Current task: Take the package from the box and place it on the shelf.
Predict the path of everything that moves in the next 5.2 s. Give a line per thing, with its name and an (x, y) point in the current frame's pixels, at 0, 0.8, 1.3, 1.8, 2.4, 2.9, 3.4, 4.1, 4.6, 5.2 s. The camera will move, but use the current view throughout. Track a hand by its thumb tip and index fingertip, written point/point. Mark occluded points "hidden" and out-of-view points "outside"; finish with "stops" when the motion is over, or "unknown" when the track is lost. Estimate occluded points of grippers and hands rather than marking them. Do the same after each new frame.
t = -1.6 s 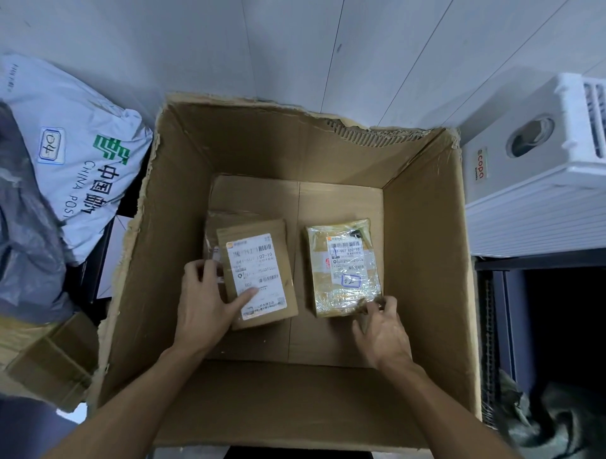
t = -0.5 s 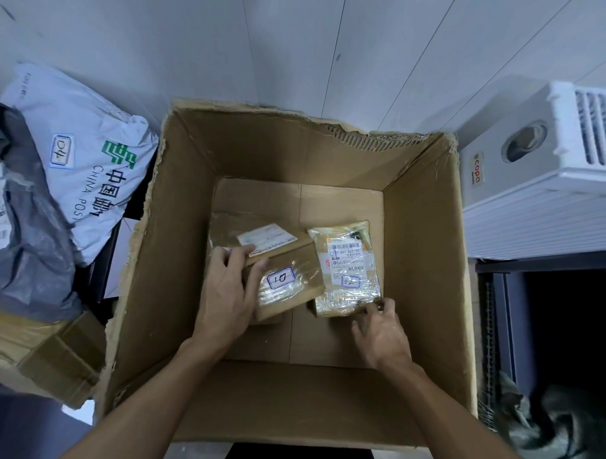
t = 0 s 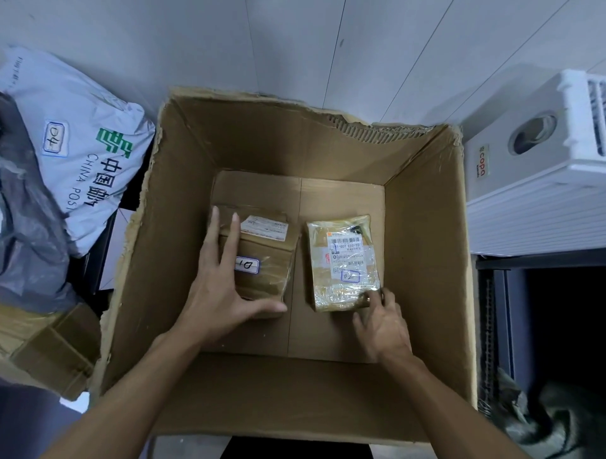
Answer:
small brown cardboard parcel labeled 10: (259, 260) (264, 251) (261, 242) (257, 247) (258, 240) (251, 214) (245, 121) hidden hidden hidden
yellowish tape-wrapped parcel: (343, 263) (342, 261) (340, 254) (340, 255) (340, 249) (355, 230) (455, 135) hidden hidden hidden
left hand: (286, 305)/(235, 213) (263, 292)/(224, 228) (267, 270)/(223, 216) (264, 274)/(216, 225) (267, 270)/(218, 213) (263, 260)/(199, 172) (265, 254)/(132, 20) unknown
right hand: (355, 312)/(365, 293) (309, 301)/(366, 260) (309, 295)/(366, 256) (305, 294)/(365, 259) (314, 290)/(360, 248) (336, 285)/(397, 212) (424, 266)/(544, 116) unknown

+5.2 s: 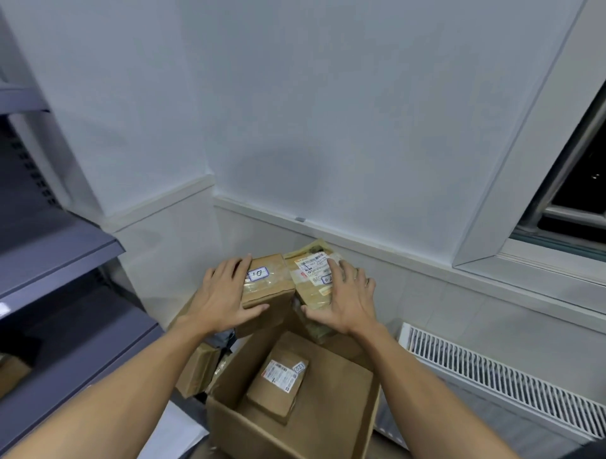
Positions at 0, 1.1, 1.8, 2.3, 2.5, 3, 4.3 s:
small brown cardboard parcel labeled 10: (263, 286) (66, 369) (14, 430) outside outside hidden hidden
yellowish tape-wrapped parcel: (315, 279) (151, 328) (122, 355) outside outside hidden hidden
left hand: (268, 302)/(247, 257) (71, 397)/(44, 318) (29, 456)/outside outside outside unknown
right hand: (303, 305)/(331, 258) (125, 382)/(183, 288) (98, 421)/(152, 295) outside/(23, 368) outside unknown

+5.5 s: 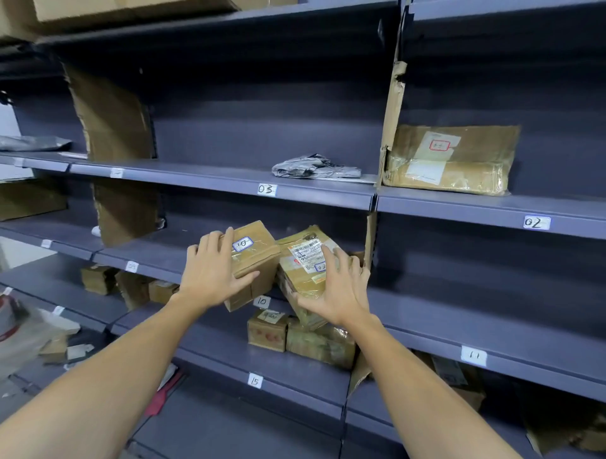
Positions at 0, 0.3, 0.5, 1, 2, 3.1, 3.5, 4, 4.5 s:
small brown cardboard parcel labeled 10: (250, 260) (259, 242) (261, 236) (265, 240) (283, 241) stops
yellowish tape-wrapped parcel: (310, 270) (306, 253) (299, 248) (297, 253) (300, 252) (290, 260) (302, 285) (361, 350) (593, 451)
left hand: (259, 271)/(228, 233) (263, 252)/(238, 218) (264, 233)/(240, 206) (266, 244)/(253, 211) (269, 263)/(271, 226) (273, 271)/(280, 243) (297, 293)/(299, 260) (336, 327)/(344, 290) (489, 401)/(490, 342)
right hand: (294, 293)/(324, 246) (289, 268)/(325, 230) (286, 260)/(323, 228) (285, 259)/(320, 250) (285, 256)/(321, 246) (277, 269)/(322, 243) (291, 298)/(346, 262) (342, 362)/(416, 314) (564, 458)/outside

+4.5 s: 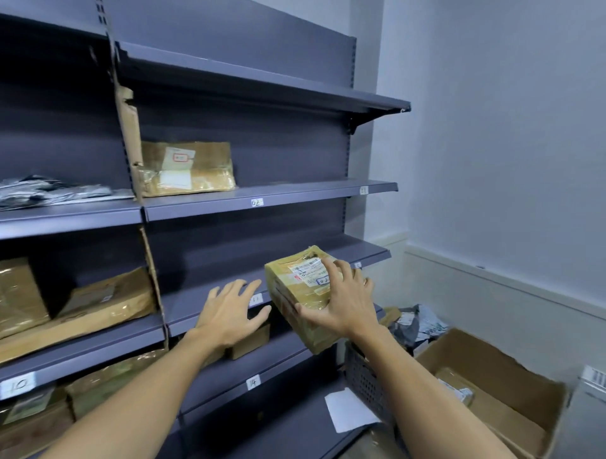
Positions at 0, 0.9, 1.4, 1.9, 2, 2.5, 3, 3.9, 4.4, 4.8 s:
yellowish tape-wrapped parcel: (305, 294) (285, 184) (268, 181) (264, 180) (264, 181) (253, 177) (254, 176) (254, 176) (254, 176) hidden
left hand: (268, 304)/(258, 278) (244, 199)/(236, 187) (241, 192)/(228, 196) (241, 191)/(234, 192) (240, 192)/(233, 192) (240, 194)/(233, 192) (244, 188)/(234, 192) (356, 240)/(359, 223) (430, 257)/(429, 236) (467, 274)/(465, 256)
right hand: (298, 304)/(323, 258) (269, 172)/(291, 150) (257, 148)/(276, 155) (260, 173)/(274, 151) (258, 177)/(273, 157) (251, 188)/(252, 173) (256, 185)/(255, 185) (366, 240)/(374, 226) (446, 253)/(452, 240) (488, 276)/(493, 265)

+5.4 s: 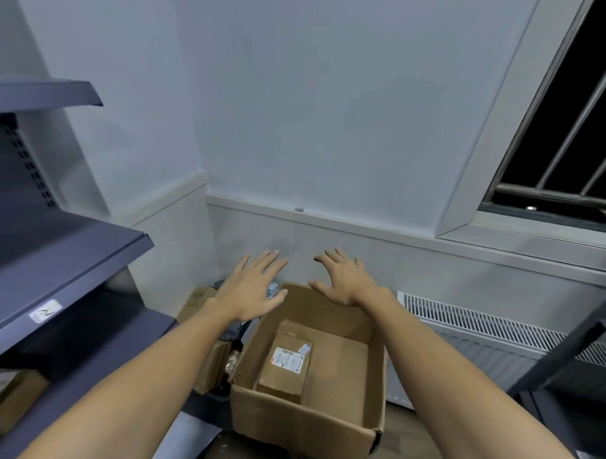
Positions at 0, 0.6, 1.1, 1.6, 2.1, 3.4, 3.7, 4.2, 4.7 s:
flat brown cardboard parcel labeled 02: (286, 363) (286, 363) (286, 363) (286, 363) (286, 363) (302, 360) (302, 362) (302, 354) (304, 325)
left hand: (286, 288)/(285, 255) (276, 270)/(280, 253) (276, 314)/(278, 302) (280, 356)/(277, 347) (278, 371)/(273, 366) (285, 381)/(271, 356) (292, 395)/(284, 352) (295, 379)/(285, 345) (298, 350)/(286, 315)
right hand: (310, 277)/(316, 255) (297, 265)/(305, 252) (296, 306)/(304, 297) (301, 355)/(304, 338) (306, 366)/(291, 346) (316, 366)/(329, 347) (321, 394)/(320, 352) (312, 380)/(322, 346) (311, 350)/(326, 320)

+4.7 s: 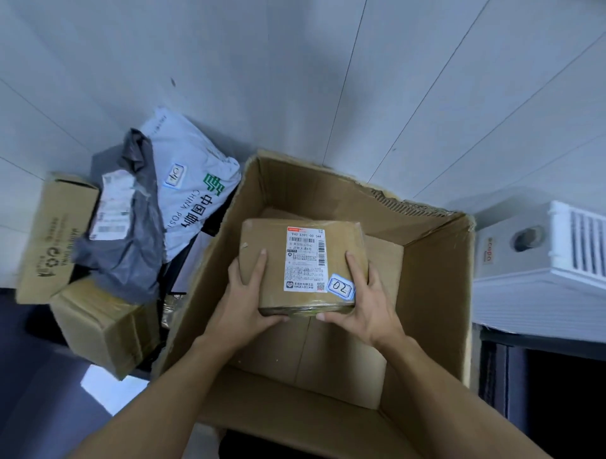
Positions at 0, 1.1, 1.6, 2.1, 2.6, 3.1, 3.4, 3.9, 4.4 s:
flat brown cardboard parcel labeled 02: (303, 266) (134, 135) hidden hidden hidden hidden hidden hidden hidden
left hand: (291, 317)/(261, 245) (53, 441)/outside unknown
right hand: (317, 317)/(350, 249) (197, 428)/(438, 63) unknown

